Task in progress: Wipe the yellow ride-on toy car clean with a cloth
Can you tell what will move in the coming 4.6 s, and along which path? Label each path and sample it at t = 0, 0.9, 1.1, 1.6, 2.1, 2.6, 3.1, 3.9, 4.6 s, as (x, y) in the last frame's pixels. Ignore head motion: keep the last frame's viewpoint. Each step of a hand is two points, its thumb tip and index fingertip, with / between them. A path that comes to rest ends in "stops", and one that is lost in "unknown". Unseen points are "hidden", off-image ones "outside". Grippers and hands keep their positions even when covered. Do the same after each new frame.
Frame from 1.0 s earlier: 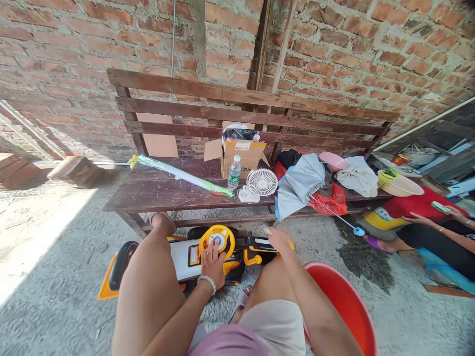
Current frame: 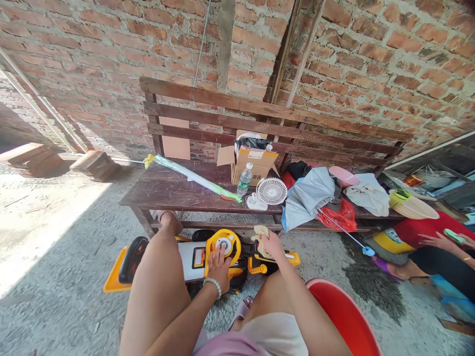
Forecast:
pale yellow cloth: (262, 238) (279, 247) (268, 245) (245, 227) (242, 239) (243, 251) (244, 256) (256, 249) (265, 242)
right hand: (263, 234)/(259, 231) (281, 246)/(281, 244) (270, 244)/(269, 241) (250, 232)/(248, 226) (237, 248)/(241, 234) (238, 262)/(239, 252) (241, 257)/(240, 248) unknown

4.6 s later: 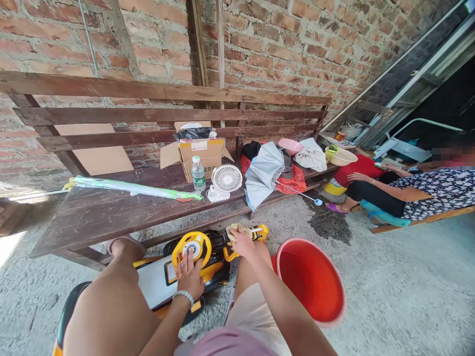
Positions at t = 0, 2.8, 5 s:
pale yellow cloth: (235, 231) (268, 241) hidden
right hand: (233, 243)/(229, 231) (265, 238)/(264, 236) unknown

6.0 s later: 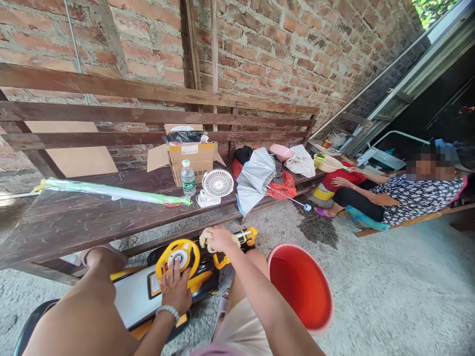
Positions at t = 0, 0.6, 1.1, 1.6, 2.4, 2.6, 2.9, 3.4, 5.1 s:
pale yellow cloth: (209, 238) (206, 234) (202, 236) (239, 228) (229, 238) (234, 235) (241, 231) (214, 235) (259, 247)
right hand: (208, 240)/(204, 236) (209, 233)/(207, 232) (208, 236)/(202, 230) (241, 223)/(241, 217) (231, 241)/(229, 240) unknown

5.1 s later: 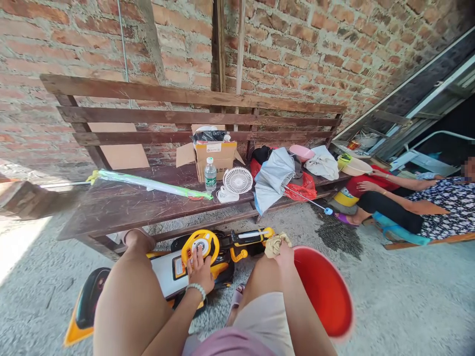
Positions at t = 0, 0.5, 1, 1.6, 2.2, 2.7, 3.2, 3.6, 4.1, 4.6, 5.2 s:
pale yellow cloth: (275, 244) (241, 262) (243, 256) (246, 250) (267, 232) (244, 240) (268, 232) (248, 234) (282, 220) (275, 223) (267, 226)
right hand: (270, 232)/(269, 235) (248, 266)/(242, 260) unknown

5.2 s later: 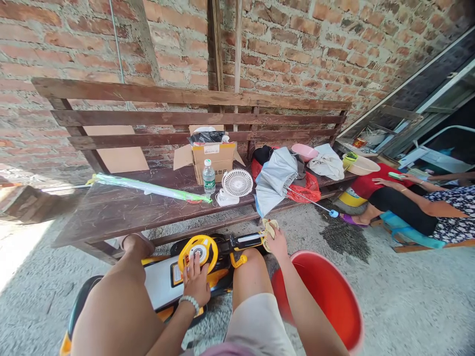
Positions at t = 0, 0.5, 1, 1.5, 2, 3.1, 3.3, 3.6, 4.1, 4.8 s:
pale yellow cloth: (269, 230) (239, 244) (264, 234) (271, 232) (278, 243) (244, 238) (231, 239) (236, 236) (245, 240) (233, 235)
right hand: (269, 235)/(267, 226) (241, 252)/(233, 244) (266, 244)/(260, 233) (272, 237)/(270, 227) (278, 241)/(278, 234) (247, 245)/(238, 236) (240, 248)/(228, 239) (239, 240)/(234, 235) (251, 247)/(244, 245) (239, 240)/(231, 235)

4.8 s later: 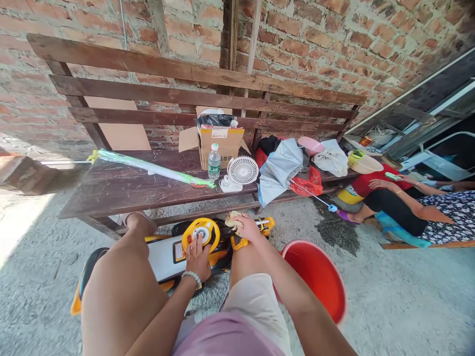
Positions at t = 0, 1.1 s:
pale yellow cloth: (234, 221) (264, 221)
right hand: (240, 226)/(232, 220) (264, 232)/(259, 223)

